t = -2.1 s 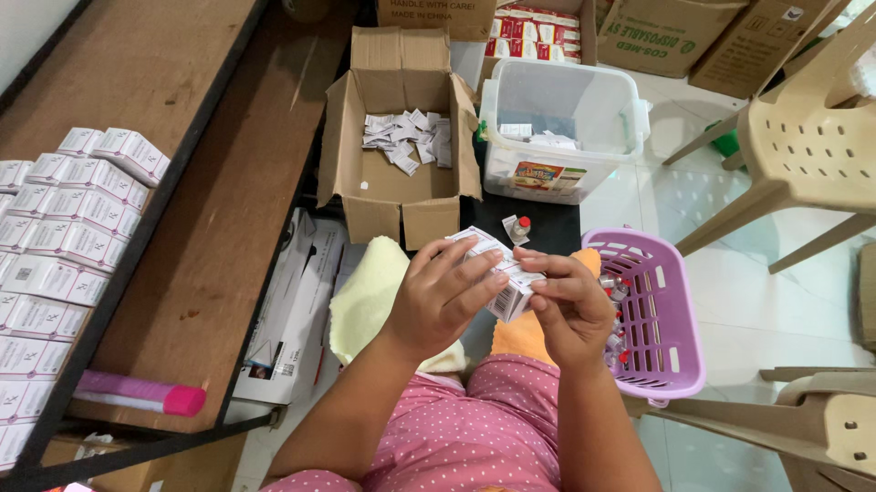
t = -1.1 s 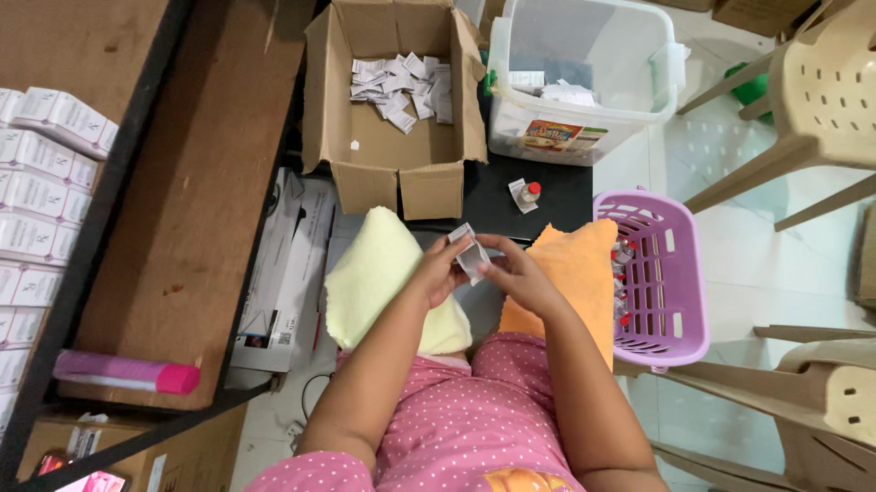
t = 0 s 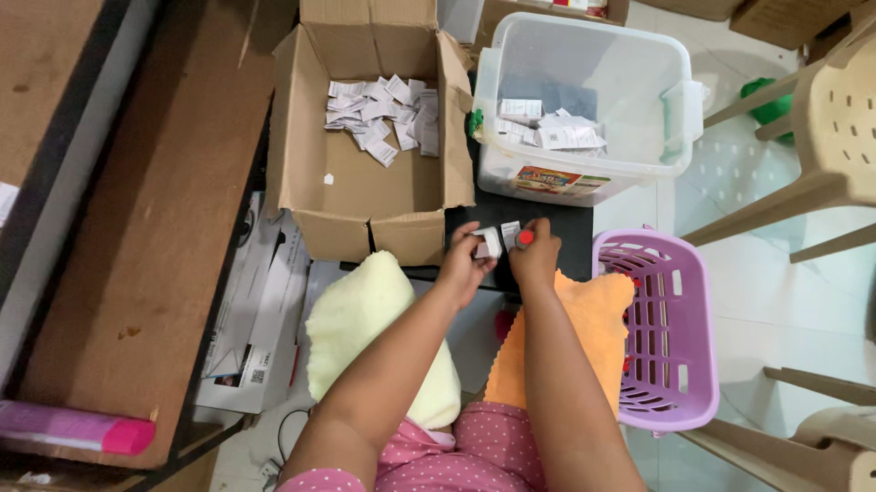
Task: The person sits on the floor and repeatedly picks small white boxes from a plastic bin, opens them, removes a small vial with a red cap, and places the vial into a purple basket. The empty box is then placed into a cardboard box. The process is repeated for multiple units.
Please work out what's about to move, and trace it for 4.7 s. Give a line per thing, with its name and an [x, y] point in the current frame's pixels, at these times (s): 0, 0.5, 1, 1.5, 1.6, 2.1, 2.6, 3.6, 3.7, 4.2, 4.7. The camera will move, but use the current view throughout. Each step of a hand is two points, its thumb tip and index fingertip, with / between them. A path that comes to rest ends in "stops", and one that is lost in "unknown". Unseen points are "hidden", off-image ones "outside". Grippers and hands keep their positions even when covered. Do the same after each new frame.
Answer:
small white medicine box: [486, 245] [486, 226] [485, 215] [485, 215] [485, 215] [485, 215] [485, 215] [487, 217] [488, 224] [504, 230] [502, 227]
glass vial with red cap: [524, 241] [509, 244] [545, 226] [521, 239] [522, 239] [518, 228] [561, 222] [505, 232] [500, 236] [516, 223] [510, 223]
folded white paper leaflet: [511, 234] [516, 237] [524, 242] [504, 243] [502, 241] [505, 236] [544, 229] [495, 248] [487, 251] hidden hidden
left hand: [478, 236]/[478, 222] [477, 220]/[473, 239] [486, 237]/[484, 254] [489, 246]/[493, 233] [501, 255]/[493, 232] [504, 250]/[499, 227] [502, 258]/[488, 239] [505, 259]/[484, 219] [509, 271]/[496, 229] [506, 279]/[491, 235] [503, 277]/[490, 233]
right hand: [520, 244]/[528, 226] [496, 257]/[515, 233] [524, 233]/[532, 222] [511, 259]/[510, 218] [512, 258]/[510, 213] [515, 248]/[528, 216] [555, 228]/[570, 223] [509, 244]/[516, 233] [498, 249]/[511, 234] [503, 231]/[523, 220] [496, 229]/[520, 218]

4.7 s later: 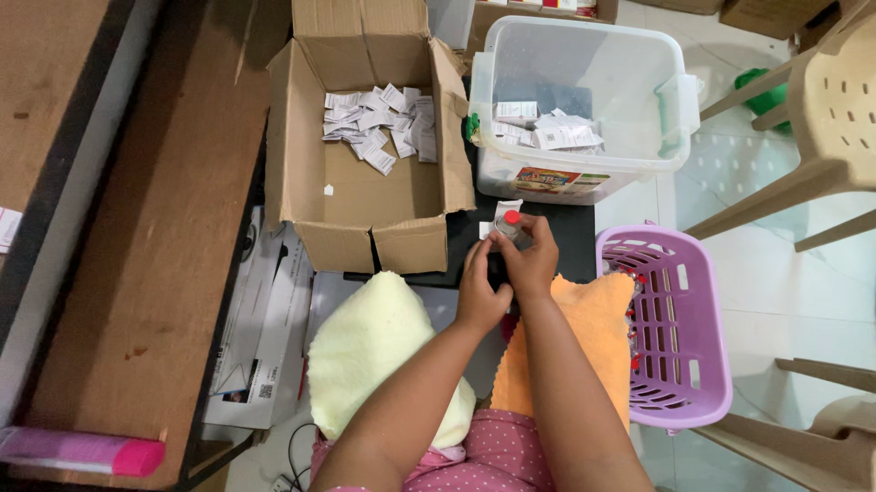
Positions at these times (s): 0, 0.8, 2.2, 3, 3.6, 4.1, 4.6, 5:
small white medicine box: [500, 230] [503, 233] [504, 224] [498, 228] [497, 229] [498, 226] [276, 141] outside
left hand: [503, 280]/[488, 237] [494, 266]/[497, 227] [486, 266]/[498, 225] [487, 262]/[487, 226] [489, 261]/[486, 222] [489, 258]/[493, 228] [299, 159]/[304, 132] outside
right hand: [494, 232]/[517, 220] [493, 243]/[509, 230] [522, 231]/[525, 214] [508, 242]/[496, 216] [507, 234]/[499, 216] [501, 236]/[505, 232] [509, 275]/[516, 242] [473, 304]/[470, 285]

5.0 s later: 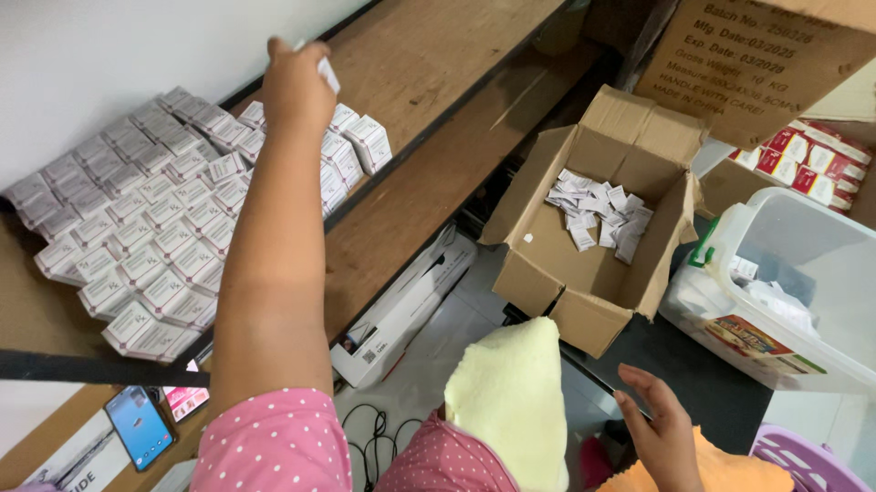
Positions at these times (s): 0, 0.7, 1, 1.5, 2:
left hand: [318, 79]/[328, 53] [553, 188]/[556, 182] outside outside outside
right hand: [620, 398]/[624, 380] outside outside outside/[679, 491] outside

